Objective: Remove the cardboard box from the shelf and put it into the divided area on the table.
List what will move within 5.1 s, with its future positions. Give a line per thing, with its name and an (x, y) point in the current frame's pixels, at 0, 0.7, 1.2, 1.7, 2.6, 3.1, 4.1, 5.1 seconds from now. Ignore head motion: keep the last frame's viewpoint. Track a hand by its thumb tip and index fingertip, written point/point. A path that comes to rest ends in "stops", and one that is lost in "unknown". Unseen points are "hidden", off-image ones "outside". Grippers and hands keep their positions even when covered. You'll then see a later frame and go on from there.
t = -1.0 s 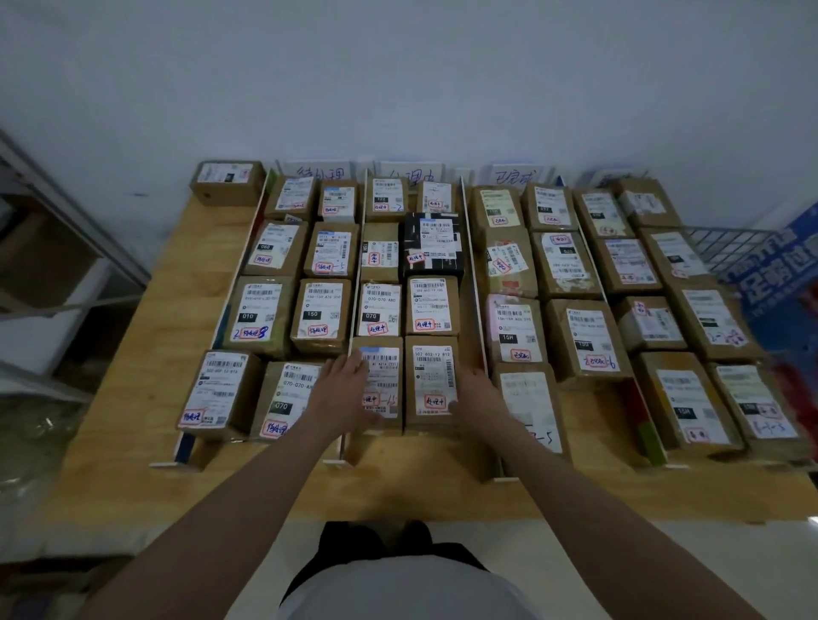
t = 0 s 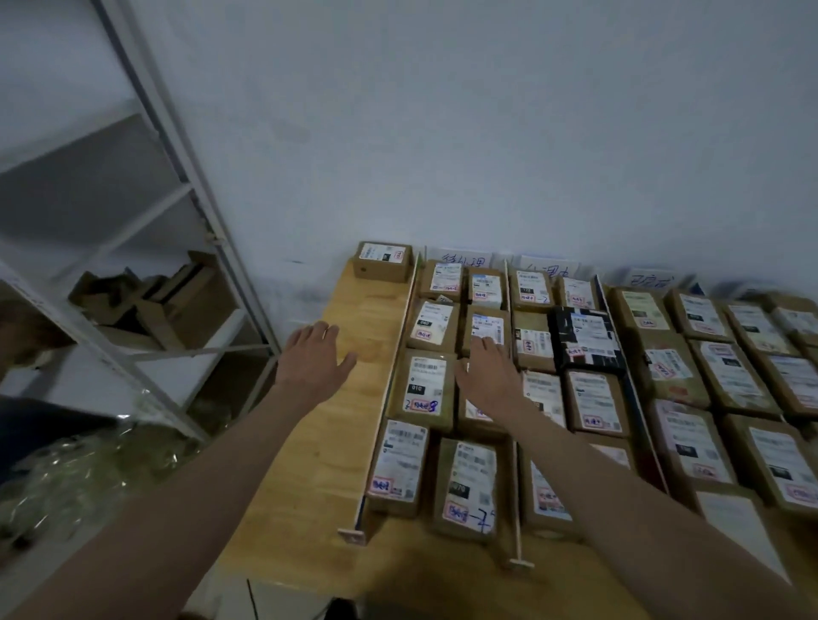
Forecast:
small cardboard box with white 15H label: (382, 260) (382, 260) (382, 260) (380, 261) (369, 279) (386, 261) (611, 417) outside
left hand: (354, 349)/(335, 326) (315, 284)/(304, 272) (359, 262)/(349, 254) (368, 259)/(360, 255) (349, 279)/(339, 269) (340, 268)/(328, 258) (520, 395)/(511, 358) (804, 538)/(766, 492)
right hand: (460, 359)/(470, 347) (394, 287)/(406, 280) (400, 259)/(405, 253) (394, 277)/(390, 262) (379, 283)/(381, 291) (399, 266)/(401, 275) (643, 457)/(641, 457) outside

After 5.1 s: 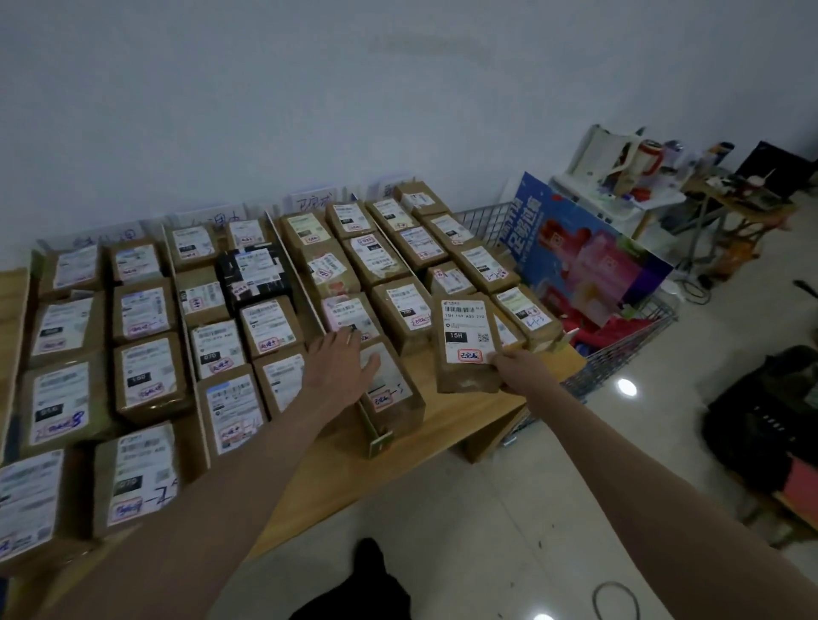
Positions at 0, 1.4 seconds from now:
small cardboard box with white 15H label: (467, 339) (435, 360)
left hand: (376, 351)/(362, 333) (401, 386)/(371, 358)
right hand: (490, 353)/(488, 359) (444, 385)/(453, 359)

